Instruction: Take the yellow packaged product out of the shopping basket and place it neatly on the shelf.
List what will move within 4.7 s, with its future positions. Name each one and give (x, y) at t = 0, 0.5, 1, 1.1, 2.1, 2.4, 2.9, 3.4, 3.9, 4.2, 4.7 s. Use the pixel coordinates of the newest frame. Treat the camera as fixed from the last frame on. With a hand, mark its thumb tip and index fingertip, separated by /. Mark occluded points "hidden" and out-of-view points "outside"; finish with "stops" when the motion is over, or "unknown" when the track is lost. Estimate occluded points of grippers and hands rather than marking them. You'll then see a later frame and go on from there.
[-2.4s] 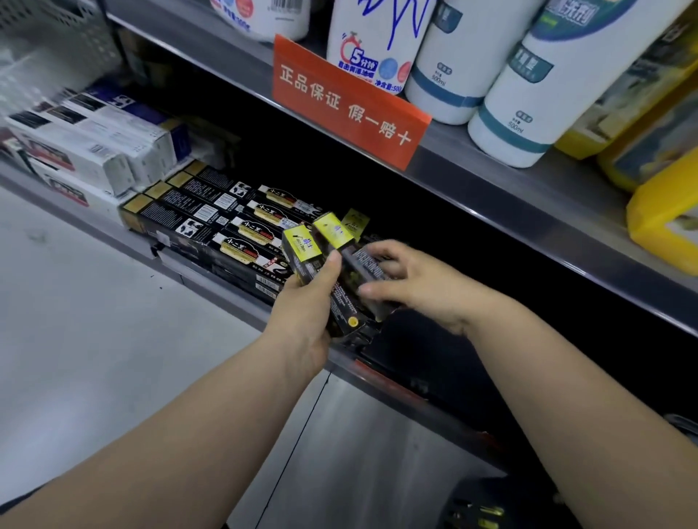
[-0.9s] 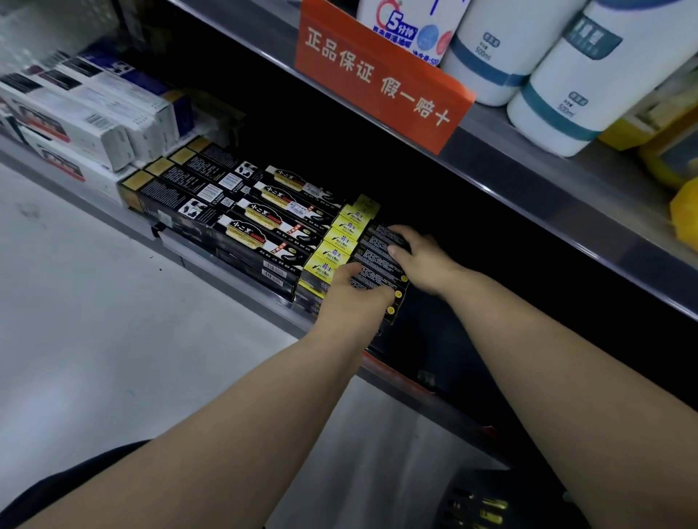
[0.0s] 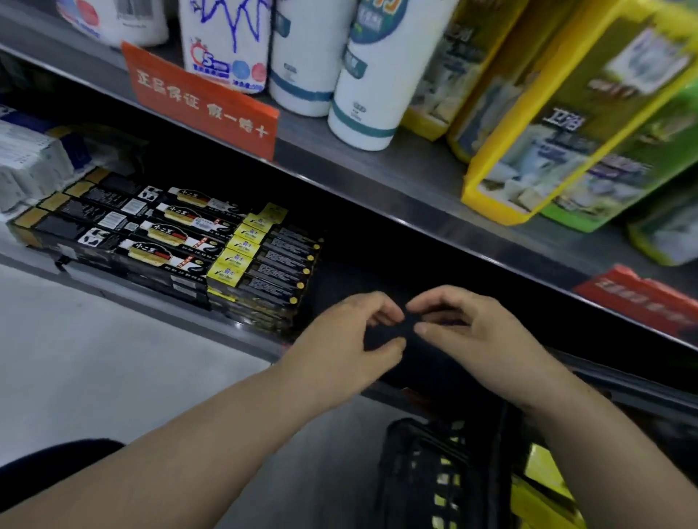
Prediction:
yellow shoe cream box with red end: hidden (446, 450) (446, 450) (449, 460) (441, 466) (416, 456) (417, 442) (424, 444) (428, 437) (408, 391) (280, 306)
yellow shoe cream box with red end: hidden outside outside outside outside outside outside outside outside outside (459, 442)
yellow shoe cream box with red end: hidden hidden hidden hidden outside outside outside outside outside outside (525, 437)
left hand: (405, 338)/(408, 318) (558, 506)/(529, 458) outside outside outside outside outside outside/(606, 524) outside outside/(665, 526) (449, 392)/(413, 364)
right hand: (408, 326)/(402, 313) (538, 471)/(538, 467) outside/(564, 504) outside outside outside outside outside outside outside/(644, 458) (485, 396)/(433, 313)

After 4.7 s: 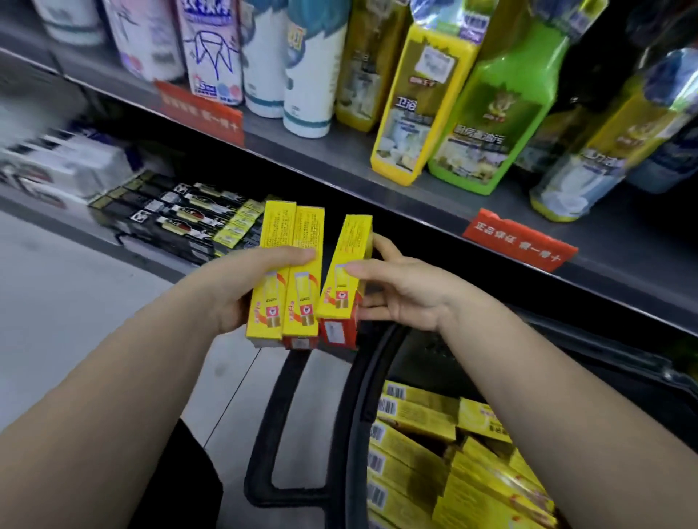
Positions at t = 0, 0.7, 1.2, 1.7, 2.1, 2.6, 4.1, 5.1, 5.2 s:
yellow shoe cream box with red end: (272, 273) (178, 260) (212, 243) (213, 242) (241, 261) (230, 253) (247, 257) (318, 268) (317, 269)
yellow shoe cream box with red end: (304, 277) (213, 255) (241, 241) (243, 243) (276, 264) (348, 259) (317, 285) stops
yellow shoe cream box with red end: (346, 279) (328, 278) (319, 289) (311, 299) stops
left hand: (316, 264)/(320, 270) (215, 242)/(209, 242) (240, 229)/(229, 226) (243, 233)/(234, 229) (275, 250)/(277, 251) (261, 233)/(241, 235) (278, 239)/(253, 247) (279, 269)/(268, 253) (281, 269)/(271, 253)
right hand: (346, 274)/(342, 242) (329, 262)/(346, 261) unknown

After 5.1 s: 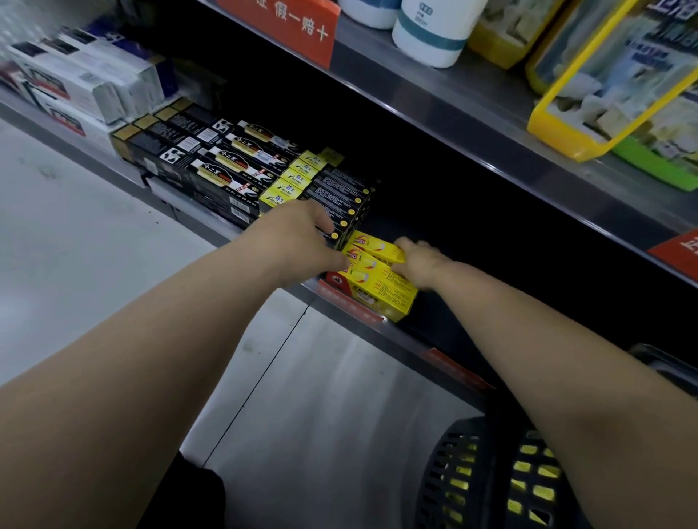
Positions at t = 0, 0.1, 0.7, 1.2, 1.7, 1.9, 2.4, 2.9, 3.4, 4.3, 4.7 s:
yellow shoe cream box with red end: (377, 248) (375, 249) (387, 257) stops
yellow shoe cream box with red end: hidden hidden hidden hidden (663, 525) (639, 511) outside outside outside outside outside
left hand: (355, 258)/(337, 230) (357, 258)/(341, 231) (500, 318)/(489, 300) outside outside outside outside outside/(655, 522) outside outside outside
right hand: (393, 265)/(395, 243) (388, 266)/(390, 244) (463, 280)/(453, 259) (661, 457)/(690, 458) outside (652, 527)/(654, 471) outside outside outside outside outside

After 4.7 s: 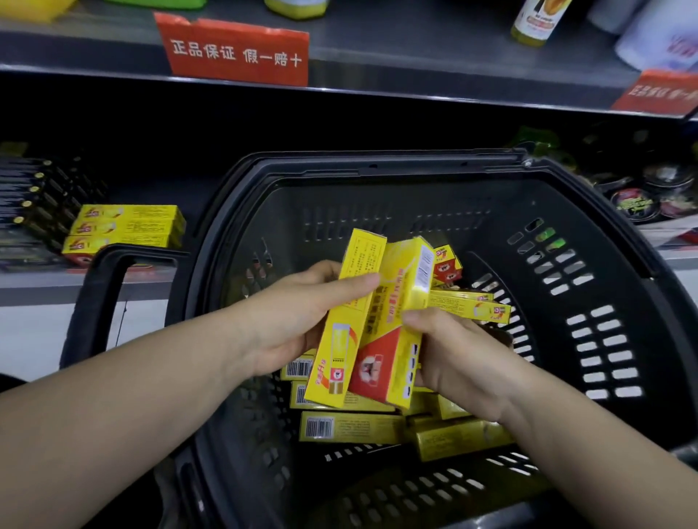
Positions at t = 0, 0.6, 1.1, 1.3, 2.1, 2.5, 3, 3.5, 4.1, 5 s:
yellow shoe cream box with red end: (346, 317) (338, 317) (323, 310) (322, 308) (93, 201) outside outside outside outside (1, 214)
yellow shoe cream box with red end: (393, 322) (383, 326) (357, 314) (357, 311) (126, 178) outside outside outside (43, 189) (144, 187)
yellow shoe cream box with red end: (415, 377) (415, 377) (415, 377) (403, 381) (115, 141) (24, 168) (115, 158) (124, 198) (126, 199) (130, 199)
left hand: (380, 284)/(379, 278) (379, 280)/(370, 288) (372, 303)/(349, 275) (373, 296)/(347, 274) (114, 135)/(169, 160) outside/(24, 181) outside outside outside (3, 184)/outside
right hand: (377, 323)/(360, 313) (388, 302)/(369, 293) (419, 311)/(410, 299) (422, 398)/(406, 360) (175, 144)/(204, 184) (59, 156)/(68, 147) (130, 144)/(152, 150) (162, 202)/(180, 208) (4, 160)/(21, 146) (157, 186)/(172, 182)

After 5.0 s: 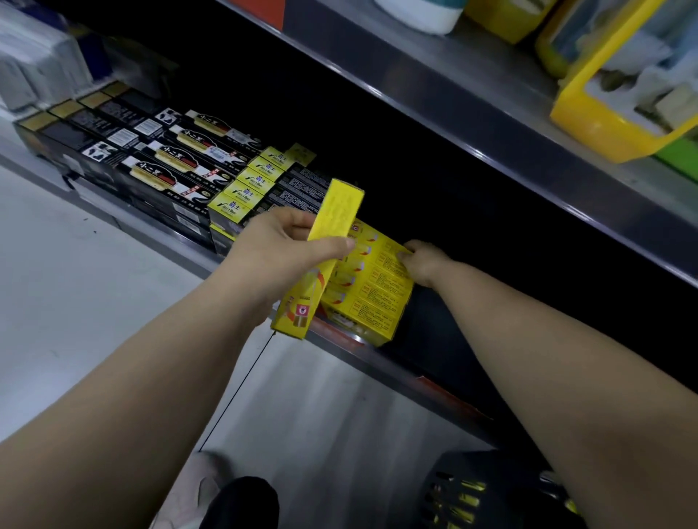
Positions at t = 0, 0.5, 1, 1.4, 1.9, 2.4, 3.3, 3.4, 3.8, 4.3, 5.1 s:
yellow shoe cream box with red end: (318, 259) (374, 277) (409, 211) (382, 227) stops
yellow shoe cream box with red end: hidden hidden hidden hidden hidden outside outside outside outside outside (434, 326)
yellow shoe cream box with red end: hidden hidden hidden hidden hidden hidden hidden hidden outside outside (539, 360)
left hand: (352, 241)/(334, 229) (383, 305)/(367, 255) (377, 337)/(383, 293) (367, 329)/(377, 294) (463, 323)/(474, 301) outside outside outside outside outside (475, 310)/(403, 309)
right hand: (397, 252)/(402, 249) (378, 296)/(371, 259) (431, 227)/(434, 207) (399, 243)/(399, 223) (475, 322)/(464, 292) outside outside outside outside outside (594, 342)/(601, 339)

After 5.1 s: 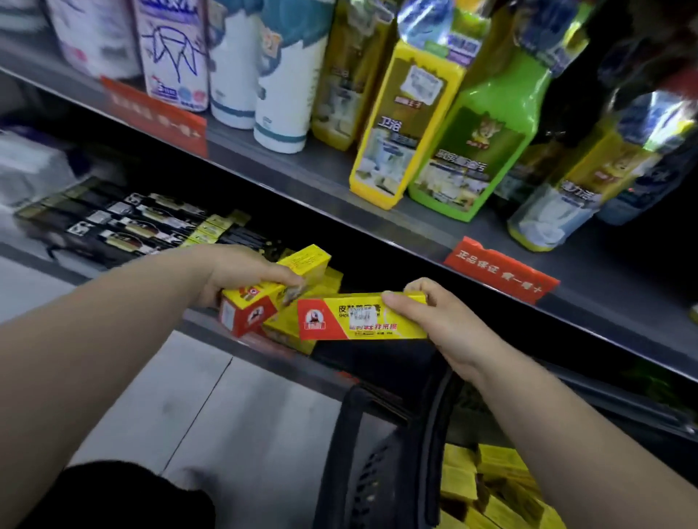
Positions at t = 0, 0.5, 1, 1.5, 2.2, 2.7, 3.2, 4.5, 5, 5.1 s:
yellow shoe cream box with red end: (275, 289) (256, 324) (277, 306) (296, 312) (283, 312) (292, 314) (281, 310) stops
yellow shoe cream box with red end: (362, 316) (332, 248) (315, 255) stops
left hand: (312, 288)/(292, 302) (268, 315)/(244, 327) (284, 312)/(274, 296) (276, 310)/(283, 282) (242, 312)/(246, 298) (258, 305)/(262, 292) (495, 425)/(499, 405) outside outside/(538, 518) outside/(535, 515)
right hand: (378, 299)/(394, 301) (342, 251)/(349, 242) (331, 265)/(331, 260) (304, 324)/(303, 299) (300, 330)/(304, 304) (306, 332)/(309, 295) (495, 430)/(497, 411) outside outside outside

